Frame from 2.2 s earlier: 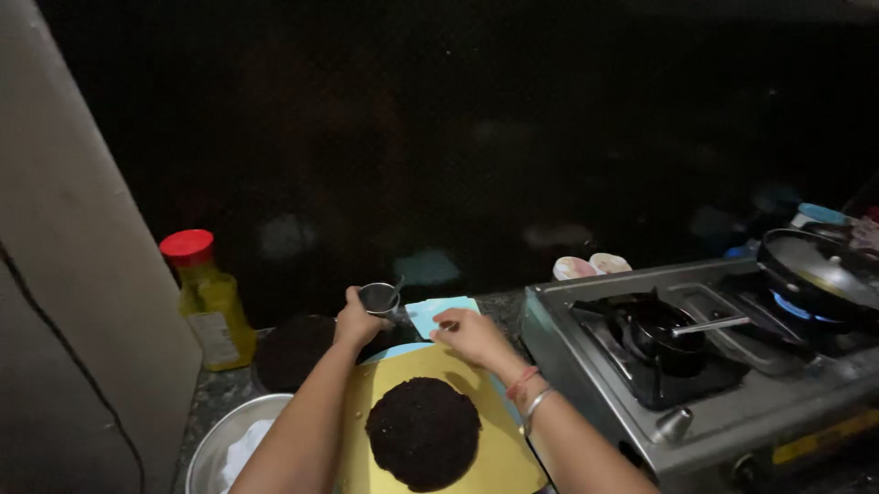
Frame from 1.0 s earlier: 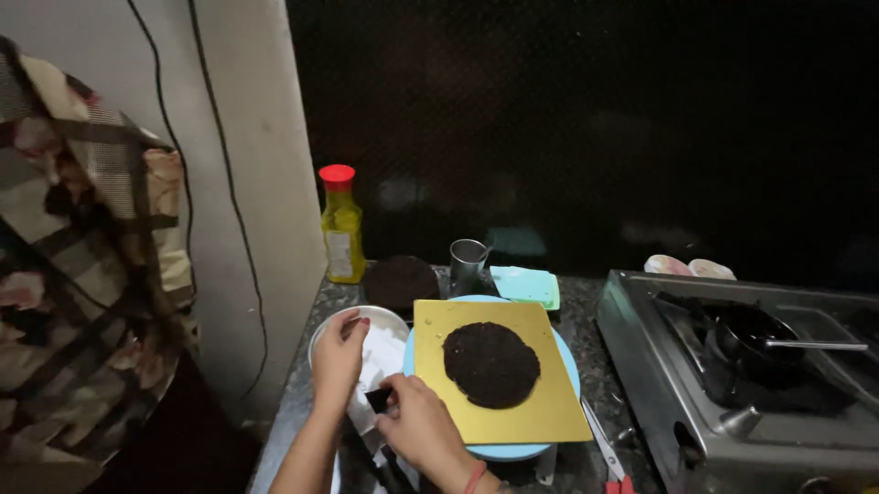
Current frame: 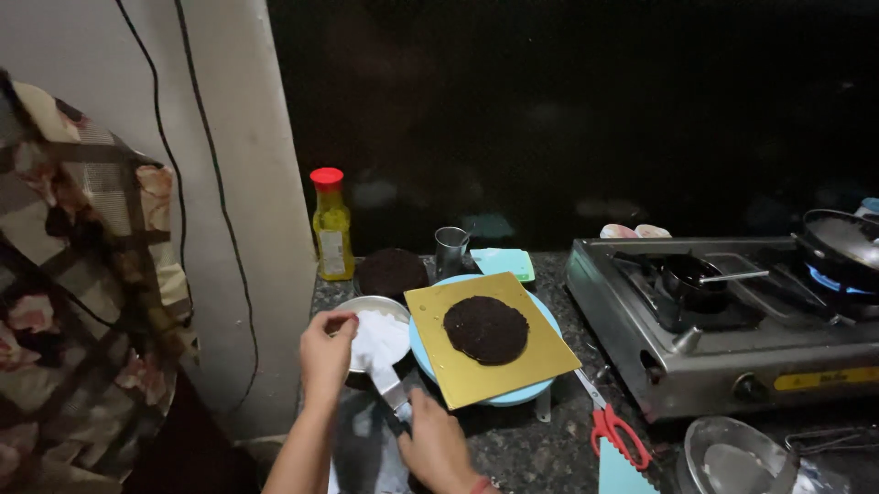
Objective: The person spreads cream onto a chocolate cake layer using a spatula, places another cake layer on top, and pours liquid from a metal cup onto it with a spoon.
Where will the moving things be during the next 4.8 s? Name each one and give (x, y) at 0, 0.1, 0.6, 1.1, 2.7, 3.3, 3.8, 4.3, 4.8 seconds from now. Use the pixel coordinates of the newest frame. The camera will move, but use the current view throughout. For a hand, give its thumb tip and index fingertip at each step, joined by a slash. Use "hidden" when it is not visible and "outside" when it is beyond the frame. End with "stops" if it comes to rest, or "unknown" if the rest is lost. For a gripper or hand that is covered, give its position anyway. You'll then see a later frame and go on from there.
offset spatula with black handle: (400, 406) (397, 400) (384, 375) (399, 400) (466, 346) (737, 247) (735, 246) (735, 248) (641, 253)
steel bowl of whipped cream: (372, 335) (372, 335) (359, 342) (342, 339) (383, 335) stops
small dark bowl of chocolate sauce: (694, 280) (694, 280) (694, 280) (694, 280) (694, 280) (699, 269) (703, 261) (710, 254) (621, 260)
steel chocolate spoon: (727, 277) (727, 277) (727, 277) (727, 277) (727, 277) (727, 277) (727, 277) (727, 277) (633, 266)
left hand: (353, 320)/(350, 317) (328, 323)/(322, 321) (327, 349)/(333, 356) (309, 351)/(319, 349) (350, 392)/(334, 379) (663, 283)/(641, 262) (702, 291)/(667, 235) (709, 285)/(684, 226) (625, 295)/(594, 232)
right hand: (403, 433)/(413, 390) (398, 432)/(413, 391) (406, 432)/(394, 379) (433, 437)/(402, 408) (456, 383)/(467, 375) (701, 278)/(713, 274) (719, 265)/(733, 266) (720, 269)/(730, 263) (628, 281)/(635, 278)

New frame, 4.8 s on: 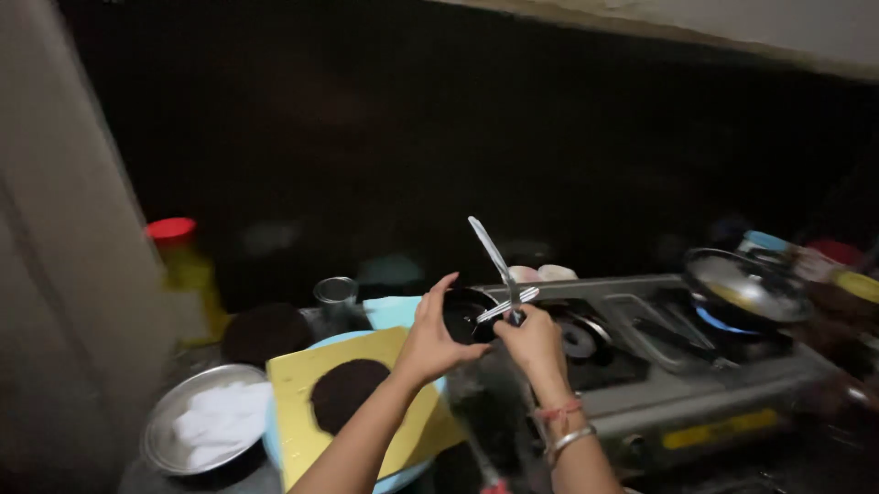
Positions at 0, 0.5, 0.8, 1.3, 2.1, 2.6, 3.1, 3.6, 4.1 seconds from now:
offset spatula with black handle: (512, 291) (367, 355) (317, 352) (306, 363) (344, 342) (253, 364) (291, 322) (261, 334) (313, 364)
small dark bowl of chocolate sauce: (467, 317) outside outside outside outside outside outside outside outside
steel chocolate spoon: (503, 307) (301, 380) (251, 396) (230, 406) (258, 373) (202, 389) (225, 380) (214, 385) (235, 403)
left hand: (484, 350)/(452, 274) (269, 453)/(212, 362) (213, 464)/(146, 371) (182, 456)/(103, 368) (172, 463)/(87, 375) (167, 452)/(76, 376) (161, 447)/(64, 371) (170, 461)/(89, 366) (181, 455)/(93, 365)
right hand: (498, 325)/(508, 319) (331, 358)/(341, 353) (278, 370)/(283, 370) (267, 385)/(266, 382) (302, 358)/(299, 360) (233, 382)/(241, 375) (259, 365)/(266, 362) (240, 369)/(246, 366) (278, 380)/(272, 387)

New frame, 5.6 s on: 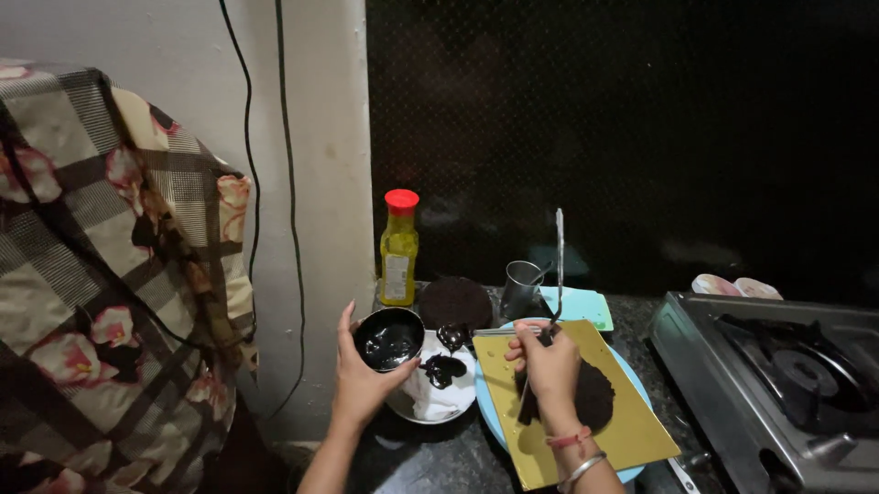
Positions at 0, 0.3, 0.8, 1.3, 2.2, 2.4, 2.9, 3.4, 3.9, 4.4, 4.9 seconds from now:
offset spatula with black handle: (552, 324) (559, 329) (514, 322) (531, 320) (541, 339) (542, 348) (632, 359) (853, 357) outside outside outside
steel bowl of whipped cream: (433, 380) (433, 380) (433, 380) (433, 380) (405, 373) (376, 376) (439, 330) (656, 323) (820, 336) (804, 344) (769, 341)
small dark bowl of chocolate sauce: (389, 340) (386, 345) (437, 340) (482, 326) (486, 342) (487, 350) (581, 332) (800, 323) (855, 365) (843, 365) (856, 370)
steel chocolate spoon: (486, 332) (487, 332) (476, 335) (517, 314) (521, 329) (524, 340) (617, 337) (838, 341) outside outside hidden
left hand: (416, 363)/(346, 303) (416, 369)/(351, 305) (462, 370)/(403, 294) (509, 360)/(451, 276) (353, 372)/(346, 376) (329, 382)/(324, 390) (380, 336)/(377, 346) (562, 308)/(563, 316) (696, 312)/(692, 319) (679, 320)/(673, 330) (649, 316)/(648, 328)
right hand: (522, 325)/(519, 325) (527, 327)/(523, 329) (483, 327)/(484, 328) (511, 326)/(518, 337) (517, 338)/(514, 346) (519, 349)/(515, 357) (607, 345)/(600, 350) (812, 331)/(805, 335) (863, 367)/(860, 370) (853, 362)/(850, 370) outside

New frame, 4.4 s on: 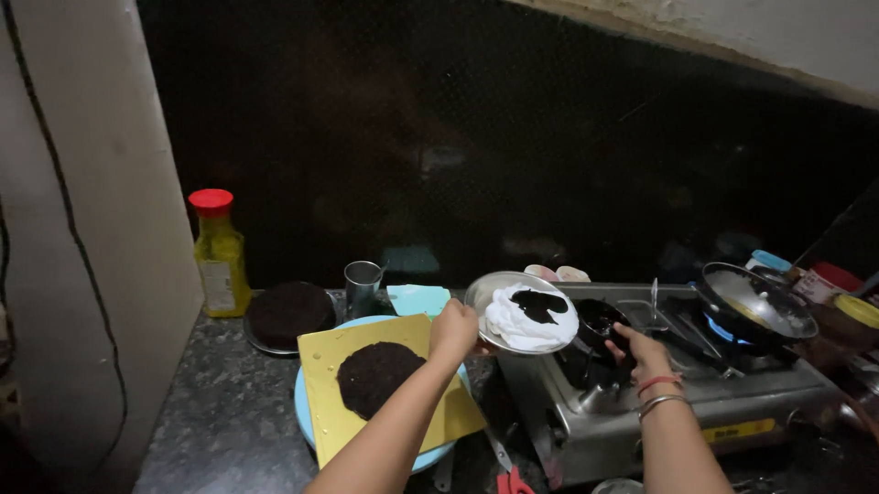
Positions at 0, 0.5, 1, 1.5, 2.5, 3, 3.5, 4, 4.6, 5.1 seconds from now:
offset spatula with black handle: (651, 335) (659, 350) (618, 315) (433, 349) (401, 377) (397, 364) (394, 354) (398, 352) (385, 394) (377, 351)
steel bowl of whipped cream: (522, 313) (493, 313) (434, 328) (319, 342) (294, 350) (286, 356) (277, 345) (281, 351) (277, 357) (279, 347)
left hand: (468, 305)/(469, 314) (442, 304)/(445, 315) (387, 319)/(384, 327) (277, 327)/(275, 339) (258, 331)/(257, 341) (245, 334)/(247, 345) (231, 333)/(233, 340) (233, 341)/(234, 348) (243, 328)/(246, 340) (232, 324)/(234, 338)
right hand: (613, 327)/(614, 333) (621, 338)/(637, 354) (621, 314)/(612, 334) (435, 362)/(432, 332) (398, 384)/(400, 378) (428, 368)/(381, 348) (419, 358)/(375, 346) (425, 351)/(375, 345) (387, 393)/(365, 391) (403, 368)/(367, 346)

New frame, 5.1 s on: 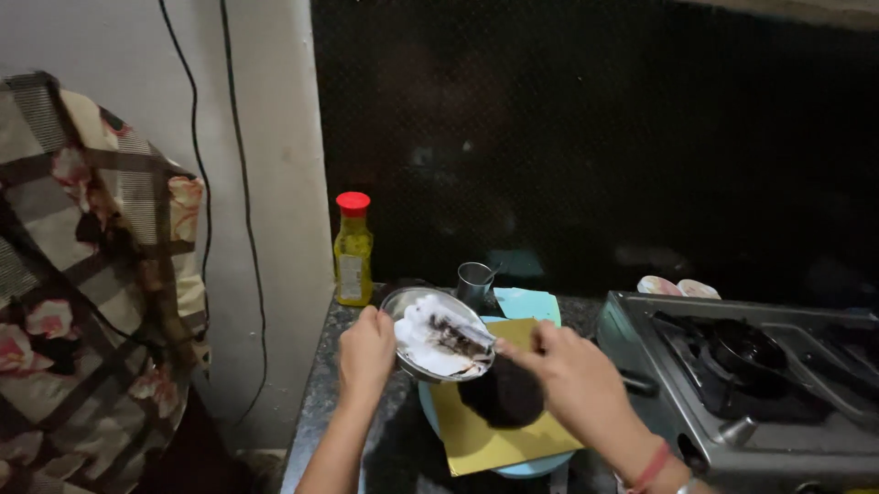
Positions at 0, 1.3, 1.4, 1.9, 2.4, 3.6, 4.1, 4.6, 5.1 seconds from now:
offset spatula with black handle: (515, 350) (523, 395) (530, 388) (541, 377) (543, 334) (570, 350) (535, 413) (576, 405) (564, 410)
steel bowl of whipped cream: (437, 335) (447, 348) (447, 348) (444, 347) (443, 340) (452, 333) (461, 347) (377, 351) (364, 371)
left hand: (380, 309)/(379, 321) (396, 317)/(394, 330) (394, 319)/(393, 331) (389, 321)/(388, 334) (386, 319)/(386, 330) (404, 306)/(402, 318) (417, 307)/(415, 319) (327, 349)/(330, 356) (318, 384)/(318, 395)
right hand: (542, 370)/(505, 344) (530, 393)/(505, 384) (536, 390)/(514, 377) (568, 382)/(518, 361) (559, 347)/(522, 330) (605, 376)/(554, 356) (542, 413)/(517, 406) (584, 427)/(563, 395) (591, 450)/(565, 413)

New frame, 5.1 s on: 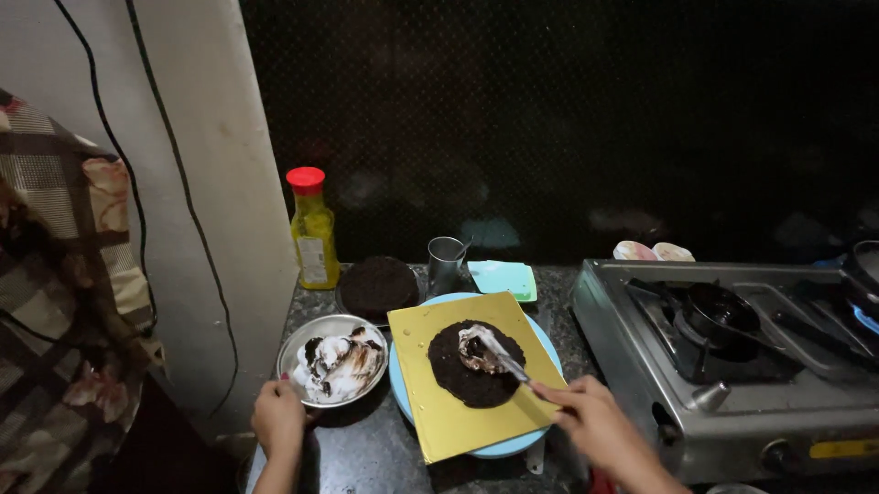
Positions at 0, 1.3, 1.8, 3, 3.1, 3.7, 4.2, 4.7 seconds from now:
offset spatula with black handle: (533, 384) (552, 376) (559, 394) (532, 368) (548, 380) (535, 408) (541, 399) (533, 406)
left hand: (284, 380)/(286, 390) (421, 420)/(417, 435) (409, 429)/(410, 428) (403, 409)/(407, 415) (409, 417)/(411, 422) (402, 408)/(401, 415) (426, 439)/(431, 443) (377, 424)/(383, 428)
right hand: (561, 421)/(534, 387) (573, 404)/(538, 377) (586, 407)/(556, 382) (532, 395)/(517, 365) (552, 403)/(530, 373) (559, 437)/(535, 403) (548, 422)/(525, 387) (565, 428)/(541, 399)

